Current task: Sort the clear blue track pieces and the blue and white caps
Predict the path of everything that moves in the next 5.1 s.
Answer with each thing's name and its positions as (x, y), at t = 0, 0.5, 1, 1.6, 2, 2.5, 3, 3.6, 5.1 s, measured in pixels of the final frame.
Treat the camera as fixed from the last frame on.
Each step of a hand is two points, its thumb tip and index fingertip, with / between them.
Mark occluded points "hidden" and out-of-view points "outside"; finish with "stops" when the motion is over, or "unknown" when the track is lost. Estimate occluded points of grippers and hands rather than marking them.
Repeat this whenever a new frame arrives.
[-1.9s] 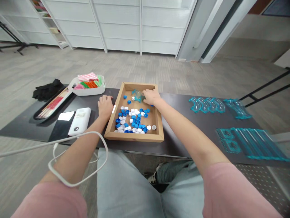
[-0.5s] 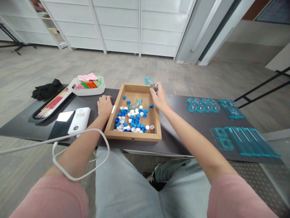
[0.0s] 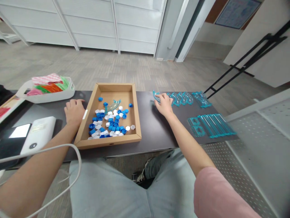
clear blue curved track piece: (157, 96) (150, 104) (154, 101) (157, 100) (163, 99) stops
clear blue curved track piece: (113, 106) (113, 106) (113, 106) (113, 106) (113, 106) (113, 106) (113, 106) (110, 108) (152, 100)
right hand: (155, 100)/(154, 96) (157, 104)/(152, 102) (151, 107)/(153, 104) (156, 102)/(156, 102) (160, 101)/(162, 102) (159, 101)/(162, 102) (156, 101)/(158, 97) (116, 106)/(114, 108) (152, 104)/(151, 103)

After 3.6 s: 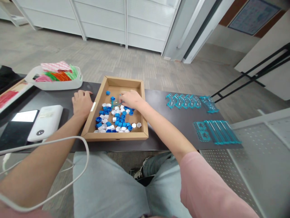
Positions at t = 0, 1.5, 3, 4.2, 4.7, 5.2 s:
clear blue curved track piece: (117, 103) (159, 99) (164, 99) stops
left hand: (93, 96)/(91, 94) (90, 95)/(85, 93) stops
right hand: (123, 101)/(121, 103) (159, 103)/(158, 102) (163, 102)/(167, 94) (159, 105)/(164, 96) (159, 104)/(164, 96) (149, 111)/(147, 108)

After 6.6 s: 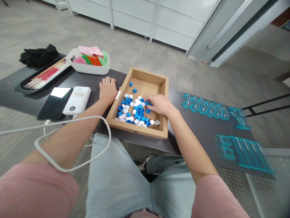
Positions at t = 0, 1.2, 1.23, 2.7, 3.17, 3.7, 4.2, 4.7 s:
blue hexagonal cap: (150, 104) (188, 118) (188, 118) hidden (188, 118) stops
blue hexagonal cap: (160, 100) (160, 100) (160, 100) (158, 97) (196, 104) (192, 116) (189, 117) (189, 116)
left hand: (118, 87)/(116, 81) (114, 84)/(113, 81) (114, 84)/(113, 81) (117, 85)/(115, 82) (116, 84)/(115, 82) (115, 83)/(113, 81) stops
right hand: (148, 105)/(145, 102) (186, 121)/(186, 114) (186, 120)/(185, 114) (147, 97)/(154, 96) (190, 106)/(194, 102) (190, 119)/(190, 114) (187, 119)/(187, 115) (186, 119)/(187, 114)

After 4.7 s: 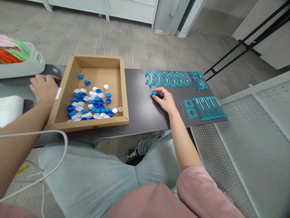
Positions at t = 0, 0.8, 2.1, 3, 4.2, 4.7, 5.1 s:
right hand: (152, 96)/(152, 92) (152, 96)/(154, 92) (152, 98)/(153, 90) (153, 94)/(154, 93) (157, 96)/(158, 90) (139, 94)/(137, 93) (109, 101)/(106, 101)

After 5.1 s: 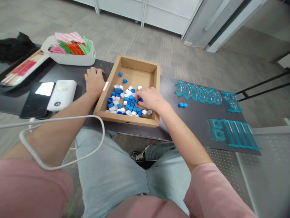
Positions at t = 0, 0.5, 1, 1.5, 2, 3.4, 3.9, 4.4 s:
blue hexagonal cap: (140, 99) (198, 99) (189, 107) stops
blue hexagonal cap: (139, 95) (139, 95) (139, 95) (139, 95) (139, 95) (184, 109) stops
right hand: (139, 101)/(136, 101) (194, 98)/(198, 98) (187, 108)/(190, 104) (186, 109)/(190, 102) (148, 98)/(146, 96) (181, 112)/(179, 112) (166, 103)/(164, 103) (141, 86)/(139, 85)

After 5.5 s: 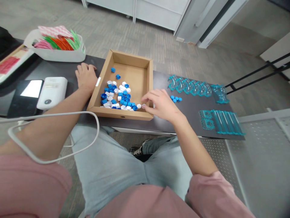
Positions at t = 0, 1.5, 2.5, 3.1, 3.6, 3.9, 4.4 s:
white hexagonal cap: (144, 107) (144, 107) (149, 95) (180, 117) (179, 117) hidden hidden
left hand: (95, 71)/(95, 69) (93, 70)/(94, 69) (96, 72)/(94, 69) (94, 72)/(94, 69) (97, 72)/(95, 69) (100, 75)/(96, 69) (101, 75)/(97, 70)
right hand: (145, 106)/(144, 105) (168, 112)/(166, 105) (147, 102)/(146, 98) (177, 119)/(182, 115) (182, 113)/(183, 110) (141, 89)/(139, 87) (120, 80)/(117, 77)

